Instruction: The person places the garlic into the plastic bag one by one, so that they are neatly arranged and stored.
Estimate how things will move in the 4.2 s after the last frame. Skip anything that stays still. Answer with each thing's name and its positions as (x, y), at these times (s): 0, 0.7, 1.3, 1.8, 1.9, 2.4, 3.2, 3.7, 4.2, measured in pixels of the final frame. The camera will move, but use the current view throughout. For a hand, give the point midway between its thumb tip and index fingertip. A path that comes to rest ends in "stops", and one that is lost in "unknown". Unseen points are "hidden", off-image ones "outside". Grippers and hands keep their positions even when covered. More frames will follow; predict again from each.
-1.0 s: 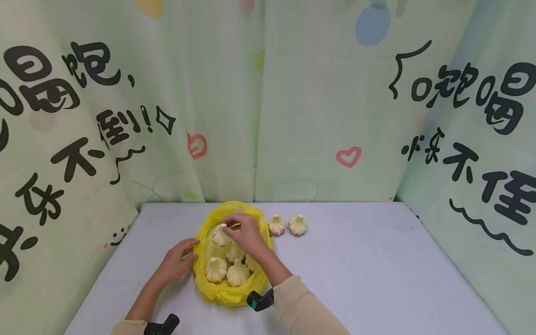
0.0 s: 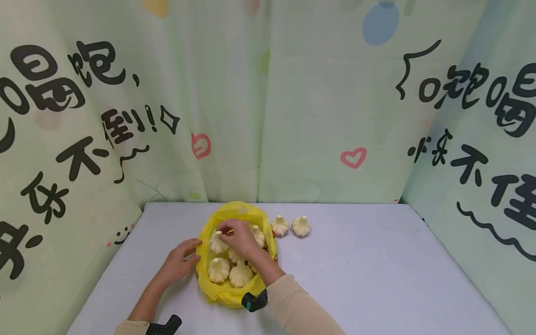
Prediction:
right hand: (226, 232) (226, 235) (232, 230) (245, 223) (248, 223) (268, 216) (287, 216) stops

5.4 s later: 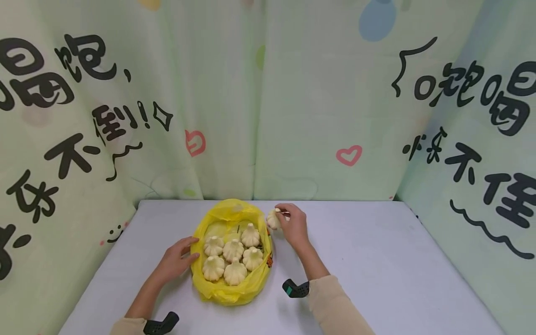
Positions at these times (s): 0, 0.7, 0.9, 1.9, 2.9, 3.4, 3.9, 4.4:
white garlic bulb: (275, 220) (260, 213) (254, 214) (236, 219) (233, 229) stops
right hand: (283, 209) (270, 203) (264, 203) (247, 208) (242, 219) (244, 220) (252, 216) (267, 210)

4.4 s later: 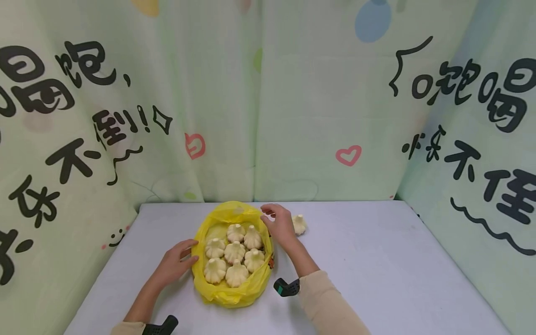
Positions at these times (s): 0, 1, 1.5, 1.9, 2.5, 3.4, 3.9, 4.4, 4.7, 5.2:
white garlic bulb: (298, 224) (298, 224) (295, 225) (295, 225) (290, 219) (268, 214) (258, 213) (245, 214) (239, 214) (229, 216)
right hand: (268, 212) (300, 209) (305, 214) (306, 216) (301, 209) (282, 205) (270, 203) (257, 205) (250, 205) (240, 207)

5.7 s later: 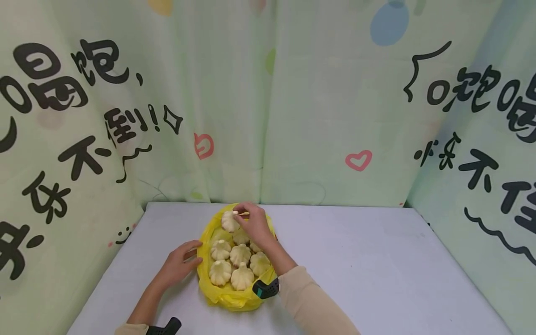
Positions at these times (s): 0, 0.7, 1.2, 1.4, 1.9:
white garlic bulb: (230, 221) (224, 226) stops
right hand: (241, 212) (233, 216) stops

